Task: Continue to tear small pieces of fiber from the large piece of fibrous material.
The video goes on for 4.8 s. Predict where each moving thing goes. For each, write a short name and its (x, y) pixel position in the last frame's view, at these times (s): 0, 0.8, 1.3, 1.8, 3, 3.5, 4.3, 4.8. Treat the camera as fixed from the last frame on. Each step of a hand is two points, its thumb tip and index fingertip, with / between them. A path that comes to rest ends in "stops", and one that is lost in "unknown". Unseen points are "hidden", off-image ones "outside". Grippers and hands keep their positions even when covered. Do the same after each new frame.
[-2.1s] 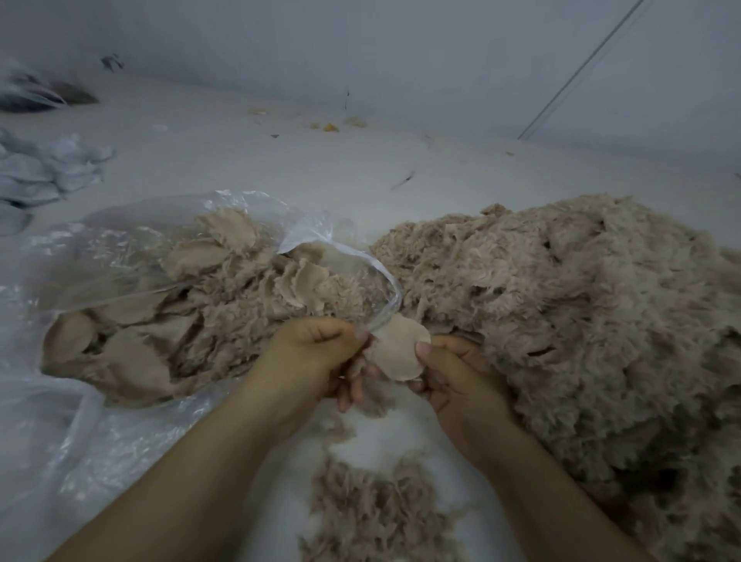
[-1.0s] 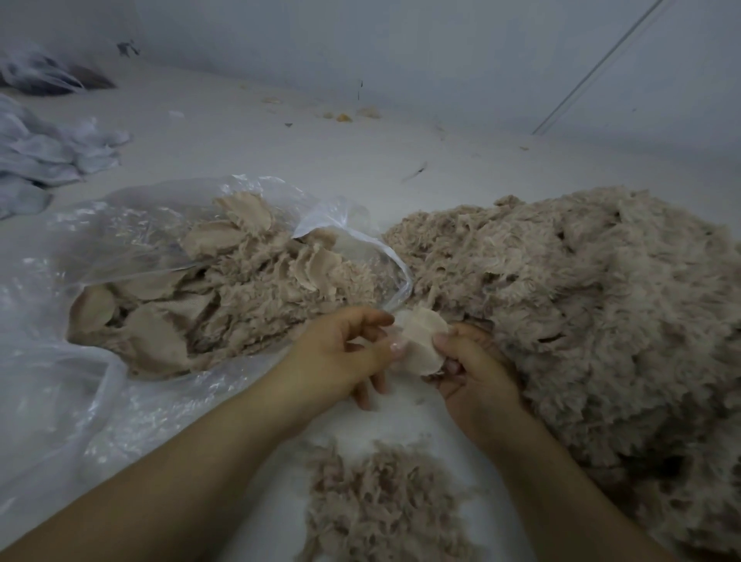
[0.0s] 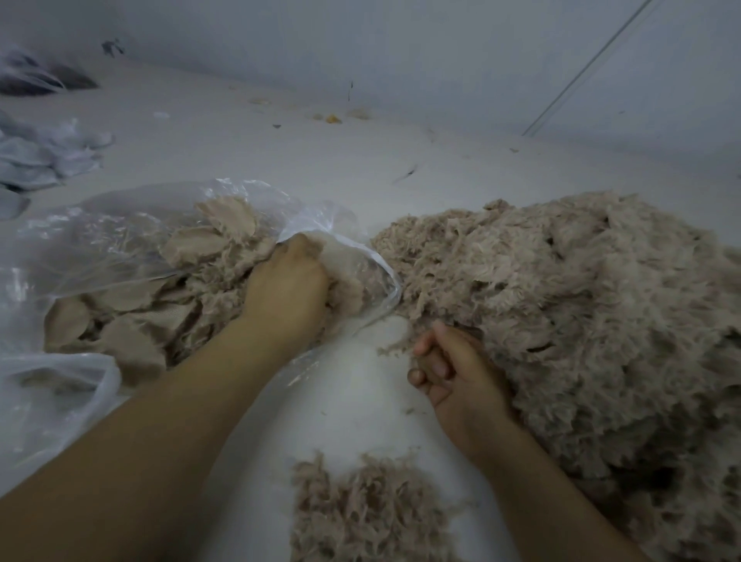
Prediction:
round beige fabric piece: hidden (408, 323) (396, 310) (407, 331) (406, 333) (401, 328) (336, 275) (336, 275)
left hand: (308, 283)/(315, 276) (384, 318)/(383, 332) (388, 314)/(384, 323) (390, 306)/(381, 282) (383, 319)/(401, 314) (378, 318)/(395, 311) (424, 297)/(417, 293) (384, 331)/(383, 346)
right hand: (430, 320)/(419, 350) (450, 312)/(420, 309) (411, 328)/(393, 325) (422, 325)/(406, 329) (400, 336)/(387, 333) (414, 331)/(406, 342) (428, 319)/(422, 342) (432, 318)/(439, 339)

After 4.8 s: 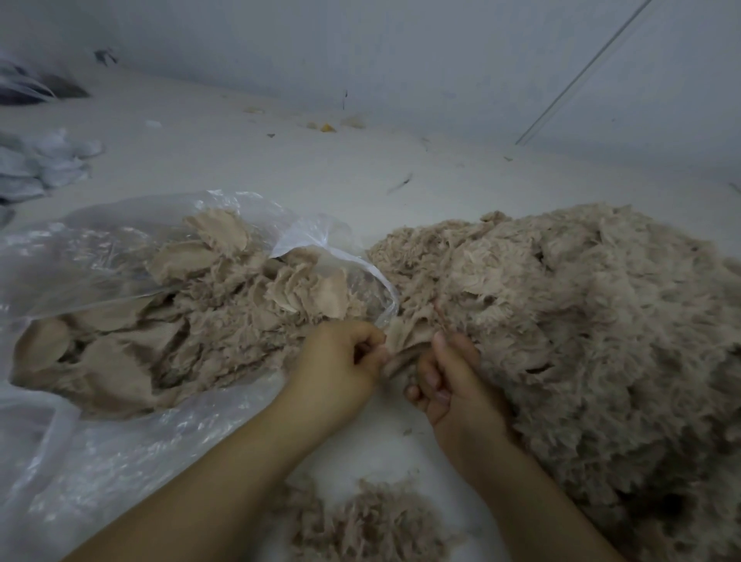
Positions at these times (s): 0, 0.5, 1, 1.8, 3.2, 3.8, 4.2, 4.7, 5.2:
furry beige fabric piece: (405, 336) (377, 354) (385, 368) (401, 364) (387, 336) (403, 368) (404, 366) (412, 360) (322, 292)
left hand: (380, 348)/(380, 365) (362, 343)/(366, 346) (383, 325)/(384, 335) (381, 326)/(393, 336) (369, 309)/(374, 329) (402, 334)/(398, 356) (362, 298)/(352, 339) (413, 391)/(415, 331) (300, 304)/(318, 292)
right hand: (431, 334)/(438, 357) (425, 343)/(412, 339) (399, 357)/(398, 363) (413, 351)/(397, 348) (408, 353)/(399, 374) (406, 351)/(389, 354) (417, 349)/(400, 364) (420, 341)/(402, 364) (415, 351)/(395, 342)

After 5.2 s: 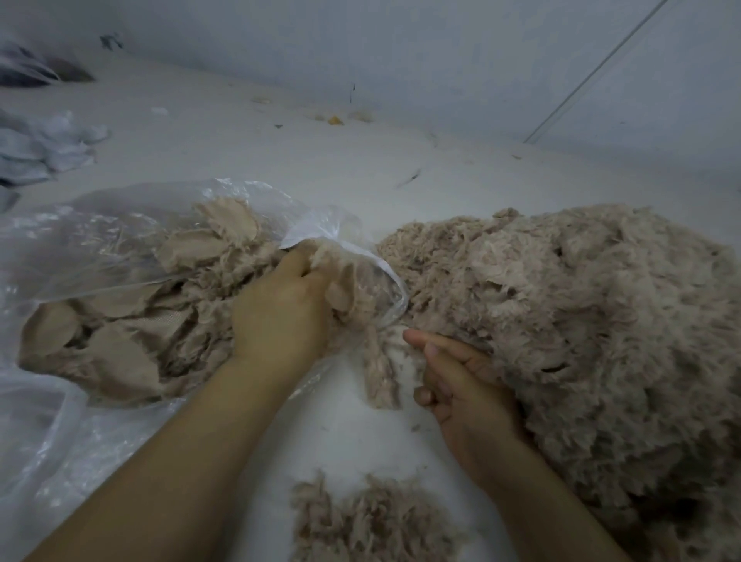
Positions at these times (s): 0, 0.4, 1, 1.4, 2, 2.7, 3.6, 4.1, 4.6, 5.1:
furry beige fabric piece: (380, 373) (380, 373) (408, 354) (404, 366) (408, 377) (411, 357) (346, 301) (317, 277) stops
left hand: (310, 296)/(328, 284) (396, 318)/(363, 322) (408, 338)/(419, 338) (389, 343)/(398, 342) (366, 308)/(372, 314) (412, 347)/(403, 331) (343, 310)/(338, 297) (423, 306)/(437, 261) (401, 328)/(411, 333) (389, 340)/(392, 344)
right hand: (425, 347)/(405, 337) (422, 347)/(404, 338) (411, 352)/(397, 352) (402, 355)/(412, 368) (414, 367)/(413, 376) (426, 344)/(402, 348) (425, 342)/(427, 366) (478, 326)/(439, 369) (489, 324)/(430, 311) (474, 324)/(427, 326)

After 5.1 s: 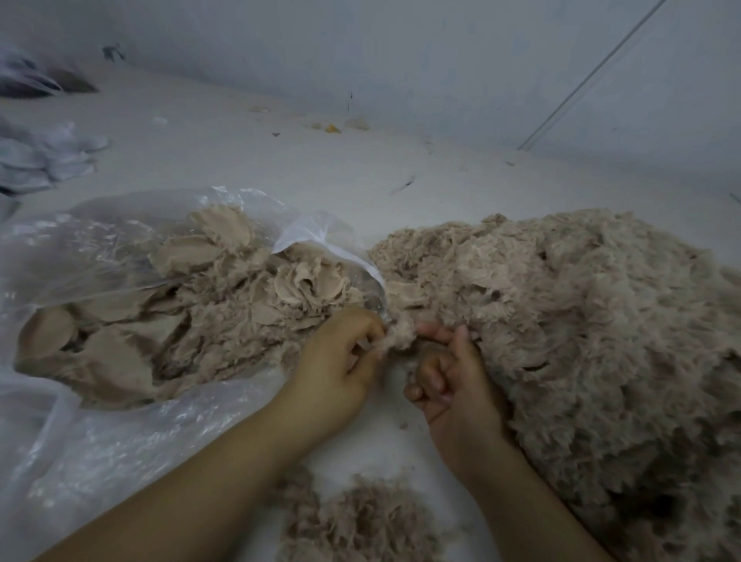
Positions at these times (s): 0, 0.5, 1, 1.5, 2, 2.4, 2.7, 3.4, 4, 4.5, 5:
shaggy beige fabric piece: (397, 335) (398, 339) (399, 342) (382, 337) (383, 343) (383, 359) (382, 352) (346, 317) (349, 312) (379, 335) (384, 333)
left hand: (378, 342)/(381, 347) (383, 332)/(379, 347) (409, 383)/(402, 399) (396, 331)/(391, 319) (370, 322)/(371, 333) (372, 352)/(380, 347) (376, 341)/(377, 344) (370, 316)/(356, 327) (365, 308)/(365, 318) (397, 337)/(397, 352) (373, 317)/(363, 316)
right hand: (460, 326)/(416, 328) (428, 334)/(411, 331) (416, 341)/(397, 341) (400, 351)/(395, 358) (402, 354)/(416, 368) (397, 354)/(392, 323) (401, 354)/(403, 351) (408, 352)/(411, 358) (404, 354)/(408, 366) (396, 344)/(393, 364) (403, 348)/(399, 369)

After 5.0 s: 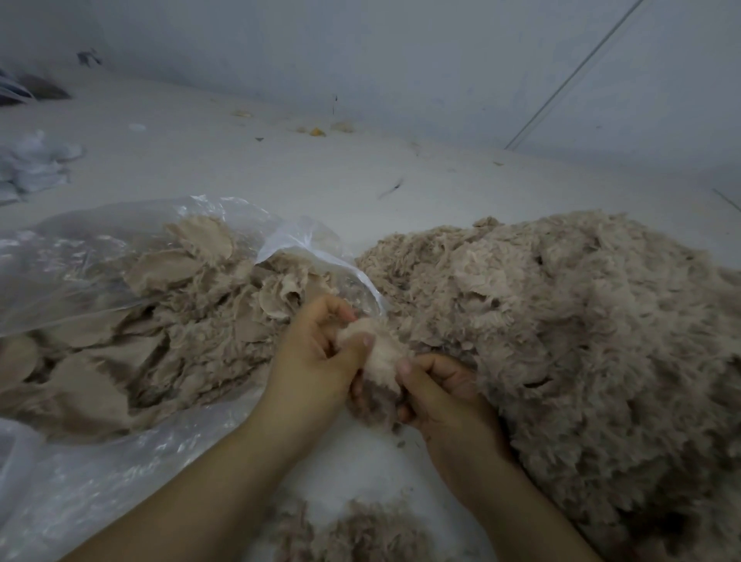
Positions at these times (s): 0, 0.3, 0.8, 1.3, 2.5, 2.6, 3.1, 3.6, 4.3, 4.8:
shaggy beige fabric piece: (376, 350) (318, 302) (309, 299) (299, 296) stops
fuzzy beige fabric piece: hidden hidden hidden (387, 369) (385, 345) (389, 343) (386, 365) (377, 367) (393, 379) (383, 383)
left hand: (364, 330)/(354, 330) (283, 302)/(303, 288) (285, 324)/(288, 307) (377, 336)/(378, 350) (367, 341)/(340, 343) (366, 343)/(346, 339) (355, 350)/(357, 353) (363, 347)/(361, 349) (372, 348)/(375, 355) (372, 342)/(372, 348)
right hand: (397, 363)/(394, 386) (399, 359)/(395, 385) (403, 359)/(399, 375) (403, 359)/(393, 348) (404, 358)/(393, 355) (424, 344)/(411, 351) (410, 349)/(390, 365) (385, 373)/(386, 376) (388, 370)/(387, 380) (389, 370)/(398, 389)

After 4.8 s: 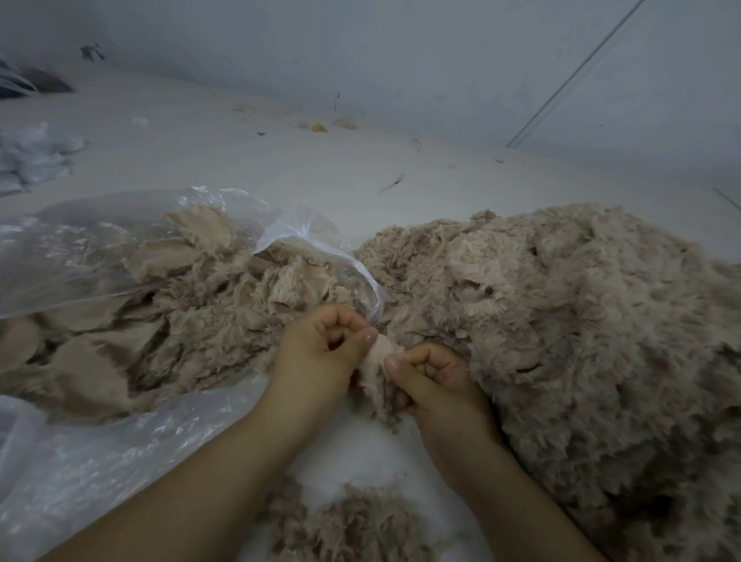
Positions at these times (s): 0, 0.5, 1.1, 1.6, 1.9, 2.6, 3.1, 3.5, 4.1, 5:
fuzzy beige fabric piece: (379, 371) (383, 360) (384, 355) (391, 349) (383, 350) (374, 336) (388, 340) (375, 371) (341, 335) (295, 280)
left hand: (368, 331)/(368, 337) (379, 343)/(371, 342) (375, 340)/(375, 351) (398, 372)/(388, 382) (402, 381)/(393, 390) (369, 330)/(365, 337) (382, 345)/(382, 348) (373, 331)/(374, 349) (326, 299)/(334, 304) (325, 369)/(333, 350)
right hand: (385, 359)/(393, 376) (390, 345)/(391, 361) (394, 351)/(397, 365) (402, 346)/(393, 355) (400, 343)/(394, 357) (385, 368)/(391, 381) (400, 346)/(394, 385) (373, 366)/(386, 377) (373, 370)/(382, 380) (407, 342)/(392, 361)

